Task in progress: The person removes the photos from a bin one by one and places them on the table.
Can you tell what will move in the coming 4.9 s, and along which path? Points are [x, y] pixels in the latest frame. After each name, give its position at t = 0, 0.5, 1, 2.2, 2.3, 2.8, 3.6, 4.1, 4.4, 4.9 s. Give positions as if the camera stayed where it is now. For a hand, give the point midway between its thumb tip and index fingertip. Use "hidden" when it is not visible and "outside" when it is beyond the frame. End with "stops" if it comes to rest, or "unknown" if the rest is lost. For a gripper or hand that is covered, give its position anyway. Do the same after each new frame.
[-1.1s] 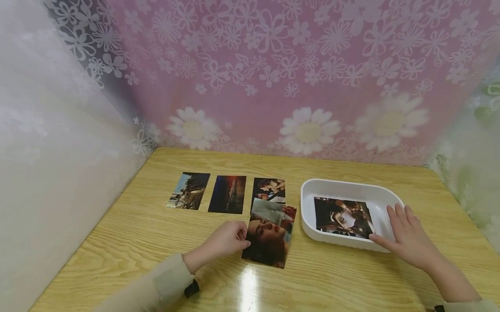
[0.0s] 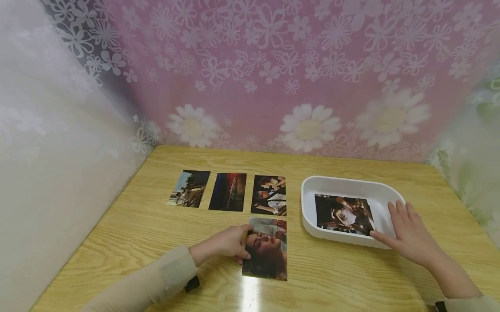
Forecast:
close-up photo of a woman's face: [265, 248] [265, 249] [264, 251] [264, 261] stops
left hand: [257, 241] [261, 245] [268, 239] [337, 196] [341, 196] [349, 206] [340, 213] [339, 217] stops

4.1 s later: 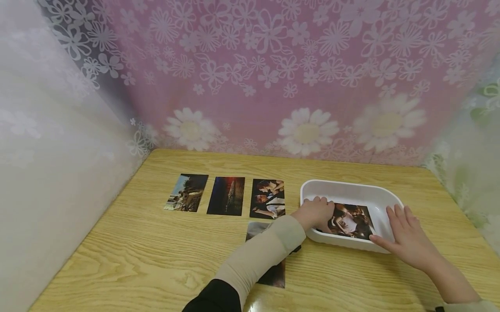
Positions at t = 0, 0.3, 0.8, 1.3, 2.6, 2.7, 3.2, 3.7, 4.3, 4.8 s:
photo of an embracing couple: [345, 221] [345, 222] [344, 223] [346, 221] [350, 192] [348, 187] [301, 181] [242, 209] [217, 240] [218, 251]
left hand: [338, 220] [338, 221] [336, 220] [339, 214] [326, 183] [323, 181] [280, 186] [225, 219] [203, 248] [203, 256]

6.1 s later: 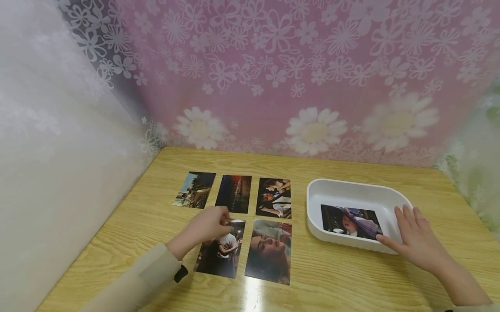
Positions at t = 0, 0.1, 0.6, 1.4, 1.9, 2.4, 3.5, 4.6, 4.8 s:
photo of a person in a purple hat: [352, 222] [352, 222] [352, 222] [352, 222] [351, 222] [351, 222] [354, 218] [244, 196] [212, 205]
left hand: [237, 226] [248, 220] [300, 204] [353, 204] [352, 216] [345, 219] [348, 202] [231, 197] [202, 207]

